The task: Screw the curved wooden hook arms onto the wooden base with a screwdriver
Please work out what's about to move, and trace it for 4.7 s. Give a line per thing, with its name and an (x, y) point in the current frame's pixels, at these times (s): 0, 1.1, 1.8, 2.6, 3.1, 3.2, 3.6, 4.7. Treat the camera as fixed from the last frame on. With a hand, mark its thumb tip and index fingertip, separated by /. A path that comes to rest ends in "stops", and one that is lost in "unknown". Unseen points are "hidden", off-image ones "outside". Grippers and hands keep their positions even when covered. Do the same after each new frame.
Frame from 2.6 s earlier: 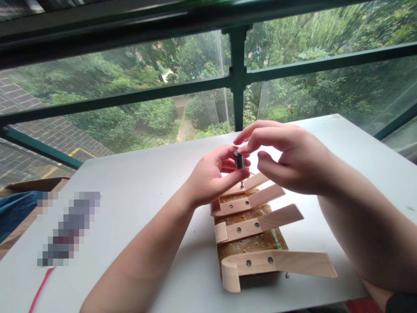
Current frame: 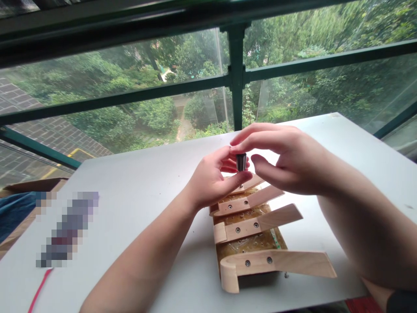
left hand: (253, 176)/(249, 158) (247, 172)/(246, 162) (247, 175)/(245, 155) (244, 172)/(253, 167) (253, 176)/(253, 158) (256, 176)/(250, 152) (249, 175)/(254, 167) (251, 176)/(252, 178)

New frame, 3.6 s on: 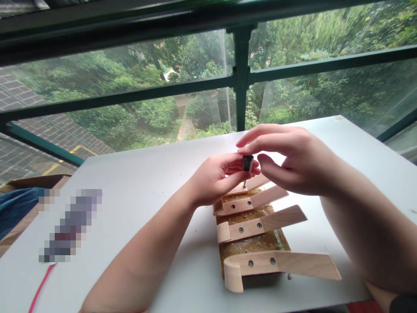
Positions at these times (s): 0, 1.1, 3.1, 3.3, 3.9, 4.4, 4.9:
small black-handled screwdriver: (248, 164) (245, 165) (238, 166) (240, 164) (246, 163) (243, 164) (249, 164)
left hand: (253, 176)/(258, 168) (256, 176)/(256, 179) (252, 179)/(246, 177) (253, 180)/(249, 179) (257, 178)/(249, 178) (255, 175)/(251, 182) (258, 180)/(253, 173)
right hand: (263, 163)/(246, 163) (257, 162)/(243, 162) (244, 171)/(242, 169) (245, 170)/(246, 169) (250, 167)/(251, 165) (251, 168)/(241, 164) (249, 164)/(254, 163)

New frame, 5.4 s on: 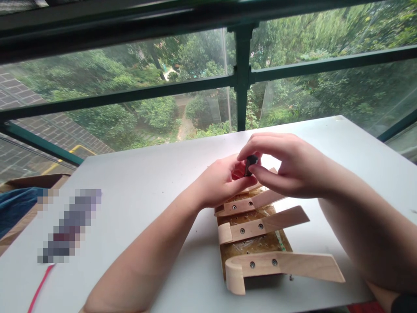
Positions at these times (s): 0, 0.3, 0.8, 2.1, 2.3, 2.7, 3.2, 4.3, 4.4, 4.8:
left hand: (261, 181)/(255, 176) (258, 181)/(255, 177) (258, 178)/(250, 182) (258, 178)/(255, 179) (258, 178)/(253, 182) (257, 179)/(251, 183) (259, 179)/(253, 182) (245, 184)/(253, 184) stops
right hand: (256, 170)/(246, 169) (259, 169)/(242, 167) (248, 170)/(249, 165) (252, 170)/(238, 168) (253, 169)/(237, 169) (249, 167)/(241, 163) (256, 169)/(242, 166) (241, 174)/(234, 168) (241, 174)/(235, 168) (243, 175)/(243, 172)

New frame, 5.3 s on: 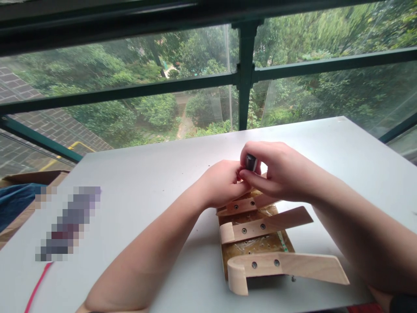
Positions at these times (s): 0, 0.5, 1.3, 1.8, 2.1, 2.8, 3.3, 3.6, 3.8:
small black-handled screwdriver: (250, 163) (250, 162) (248, 160) (242, 164) (242, 164) (241, 163) (240, 163) (240, 163) (244, 161)
left hand: (249, 181)/(255, 185) (256, 180)/(256, 176) (263, 178)/(257, 177) (261, 178)/(252, 180) (259, 179)/(254, 176) (253, 181)/(252, 181) (248, 183)/(258, 178) (247, 183)/(257, 180) (252, 180)/(252, 183)
right hand: (248, 174)/(249, 171) (246, 170)/(249, 171) (251, 169)/(255, 163) (252, 168)/(244, 159) (251, 169)/(245, 161) (248, 170)/(242, 159) (244, 174)/(238, 160) (242, 174)/(240, 169) (244, 171)/(240, 162)

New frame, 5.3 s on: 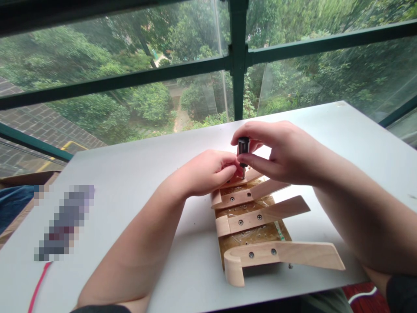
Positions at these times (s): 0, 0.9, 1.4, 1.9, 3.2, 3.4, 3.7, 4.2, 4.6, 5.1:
left hand: (236, 171)/(241, 179) (236, 192)/(243, 177) (249, 168)/(248, 168) (247, 172)/(246, 177) (247, 178)/(247, 179) (246, 178)/(247, 179) (246, 179)/(249, 178) (247, 179)/(246, 179) (245, 179)/(248, 178) (246, 178)/(251, 177)
right hand: (246, 159)/(237, 151) (248, 159)/(239, 154) (250, 156)/(235, 149) (254, 155)/(231, 145) (254, 163)/(226, 147) (252, 162)/(226, 146) (252, 165)/(224, 149) (251, 169)/(224, 151) (248, 164)/(230, 146) (252, 155)/(241, 147)

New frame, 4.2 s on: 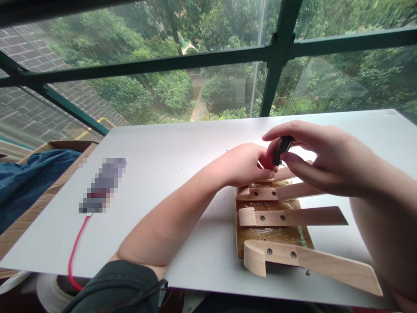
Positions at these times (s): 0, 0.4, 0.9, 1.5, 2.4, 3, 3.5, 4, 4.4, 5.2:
small black-handled screwdriver: (281, 150) (283, 149) (286, 151) (286, 147) (281, 146) (285, 146) (285, 145) (286, 149) (291, 150) (293, 151)
left hand: (275, 176)/(273, 176) (272, 176)/(274, 175) (273, 175)/(277, 175) (272, 168)/(279, 174) (277, 169)/(271, 171) (279, 168)/(272, 173) (295, 165)/(278, 154) (293, 164)/(288, 161) (289, 167)/(291, 167) (290, 166)/(289, 166)
right hand: (286, 166)/(264, 143) (285, 160)/(273, 138) (293, 152)/(285, 141) (291, 141)/(292, 137) (298, 139)/(277, 134) (294, 141)/(289, 138) (286, 142)/(293, 148) (298, 151)/(278, 149) (297, 152)/(293, 154) (310, 154)/(290, 148)

